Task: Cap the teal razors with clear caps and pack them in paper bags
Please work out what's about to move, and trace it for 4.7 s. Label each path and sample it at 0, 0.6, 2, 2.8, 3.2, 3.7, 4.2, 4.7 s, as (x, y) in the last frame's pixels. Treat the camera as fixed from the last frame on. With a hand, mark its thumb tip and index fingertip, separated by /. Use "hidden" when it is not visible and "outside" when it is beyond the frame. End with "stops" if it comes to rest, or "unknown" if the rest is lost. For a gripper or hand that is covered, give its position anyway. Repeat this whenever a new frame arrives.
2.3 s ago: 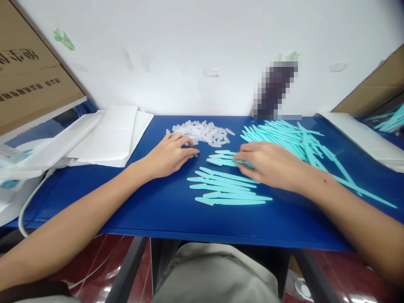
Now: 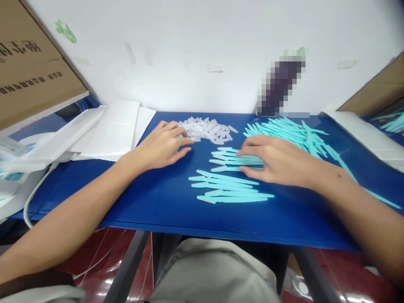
teal razor: hidden (223, 163) (225, 164) (228, 166) (230, 168) (221, 170) (220, 170) hidden
teal razor: hidden hidden (219, 182) (219, 182) (219, 182) (219, 182) (219, 182) (221, 168)
clear plastic cap: hidden hidden (201, 148) (205, 168) (205, 168) (207, 169) (212, 169) hidden
left hand: (190, 150)/(191, 146) (190, 148)/(196, 144) (196, 151)/(207, 148) (202, 170)/(204, 170) (201, 167)/(205, 169) (209, 171)/(209, 174) (189, 141)/(179, 152) (196, 154)/(193, 156)
right hand: (241, 167)/(238, 159) (232, 162)/(232, 160) (247, 170)/(247, 175) (249, 169)/(252, 175) (248, 170)/(250, 176) (235, 171)/(230, 175) (231, 177)/(230, 176) (239, 169)/(238, 174)

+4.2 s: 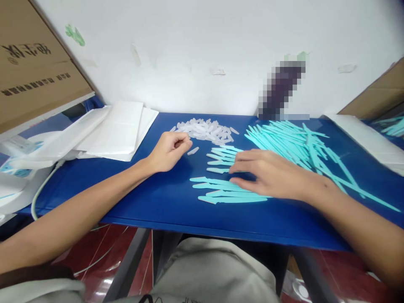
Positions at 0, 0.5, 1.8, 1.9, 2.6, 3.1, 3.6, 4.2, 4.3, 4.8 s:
teal razor: (220, 182) (222, 169) (228, 164) (228, 166) (231, 166) (227, 167) (224, 169) stops
teal razor: hidden (224, 187) (224, 187) (224, 187) (224, 187) (224, 187) (223, 186) (225, 174) (225, 174) (236, 169)
clear plastic cap: (193, 151) (199, 153) hidden hidden (206, 164) (211, 165) (212, 170) stops
left hand: (192, 141)/(182, 152) (198, 155)/(195, 156) (203, 158)/(205, 159) (202, 156)/(204, 157) (206, 163)/(207, 164) (211, 167)/(212, 164) (181, 145)/(183, 139) (196, 158)/(201, 160) (196, 159)/(200, 160) (197, 154)/(202, 153)
right hand: (232, 177)/(231, 177) (240, 170)/(238, 175) (248, 168)/(244, 171) (247, 169)/(245, 173) (251, 168)/(253, 173) (241, 171)/(243, 177) (233, 187)/(235, 191) (246, 174)/(251, 183) (245, 174)/(248, 182) (250, 167)/(242, 166)

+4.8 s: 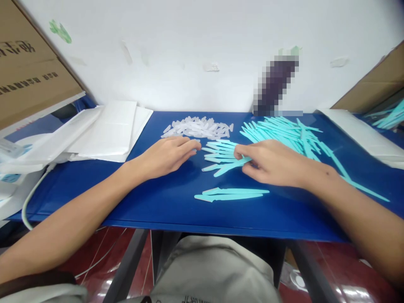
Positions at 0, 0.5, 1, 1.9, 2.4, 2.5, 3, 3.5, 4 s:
teal razor: (232, 166) (229, 174) (230, 178) (230, 169) (220, 175) (223, 171) (221, 172) hidden hidden
teal razor: (235, 191) (235, 191) (235, 191) (235, 191) (235, 191) (235, 191) (227, 190) (231, 174) (228, 169)
clear plastic cap: hidden (193, 141) (193, 141) (193, 141) (193, 141) (193, 141) (197, 153) (202, 162) (203, 174)
left hand: (193, 153)/(198, 151) (203, 170)/(201, 166) (209, 166)/(204, 167) (203, 171)/(208, 174) (212, 176)/(209, 179) (211, 172)/(210, 169) (193, 154)/(195, 155) (197, 161)/(198, 163) (198, 174)/(197, 178)
right hand: (246, 164)/(238, 163) (236, 172)/(232, 169) (242, 169)/(235, 169) (238, 171)/(237, 178) (230, 176)/(231, 184) (231, 173)/(232, 180) (236, 190)/(237, 189) (246, 179)/(247, 182) (236, 169)/(225, 168)

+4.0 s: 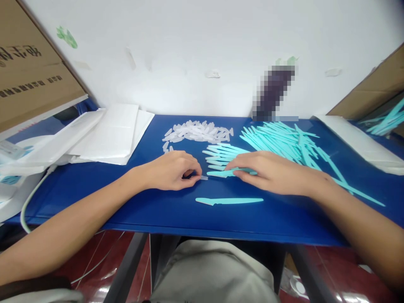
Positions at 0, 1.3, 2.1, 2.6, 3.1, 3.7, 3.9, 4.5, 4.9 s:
bunch of capped teal razors: hidden hidden hidden hidden hidden hidden (229, 165) (231, 166) (217, 159)
teal razor: (229, 201) (230, 204) (236, 182) (233, 187) (236, 183) (226, 190) (230, 184) hidden hidden
clear plastic cap: (204, 178) (214, 178) hidden hidden hidden hidden hidden hidden hidden
clear plastic cap: hidden hidden (200, 159) (203, 160) (208, 185) (213, 190) (215, 182) hidden hidden
left hand: (199, 178)/(198, 181) (167, 149)/(173, 150) (196, 159)/(202, 157) (202, 164)/(208, 160) (207, 186)/(205, 188) (216, 193)/(213, 195) (201, 161)/(200, 163) (138, 112)/(137, 118) (144, 132)/(125, 112)
right hand: (237, 173)/(225, 172) (242, 204)/(243, 203) (252, 190)/(259, 188) (244, 192)/(235, 190) (248, 188)/(252, 190) (237, 196)/(243, 200) (237, 179)/(247, 181) (242, 199)/(228, 146) (233, 166)/(222, 155)

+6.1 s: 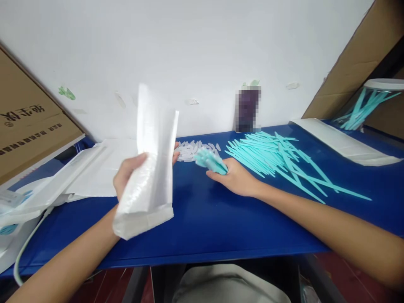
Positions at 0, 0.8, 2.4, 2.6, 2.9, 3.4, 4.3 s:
white paper bag: (150, 164) (147, 154) (240, 194) (258, 183) (297, 160) (331, 139) (331, 139)
bunch of capped teal razors: (212, 162) (209, 179) hidden hidden hidden hidden hidden
left hand: (153, 150)/(171, 144) (166, 155)/(169, 148) (259, 207)/(280, 190) (318, 252)/(330, 234) unknown
right hand: (207, 174)/(223, 177) (215, 177)/(220, 181) (271, 114)/(271, 110) unknown

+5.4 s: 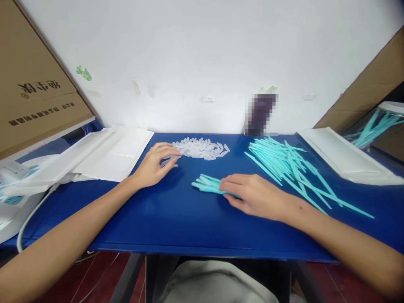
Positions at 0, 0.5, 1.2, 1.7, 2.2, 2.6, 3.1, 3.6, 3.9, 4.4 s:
bunch of uncapped teal razors: (213, 184) (205, 191) (206, 200) (207, 200) (207, 200) (208, 201) (211, 200) (215, 199) stops
teal razor: hidden hidden hidden hidden hidden hidden hidden hidden (252, 158) (246, 165)
left hand: (179, 160)/(183, 157) (187, 171)/(175, 181) (198, 198)/(210, 175) (197, 195)/(208, 174) (197, 196)/(209, 175) (197, 194)/(209, 174) (195, 183)/(207, 172) (198, 194)/(210, 178) (197, 196)/(211, 179) (197, 196)/(209, 183)
right hand: (227, 193)/(223, 195) (220, 203)/(214, 203) (219, 214)/(213, 212) (219, 210)/(213, 207) (218, 211)/(211, 207) (219, 208)/(212, 204) (220, 201)/(214, 198) (224, 191)/(216, 186) (250, 162)/(250, 159) (245, 169)/(240, 166)

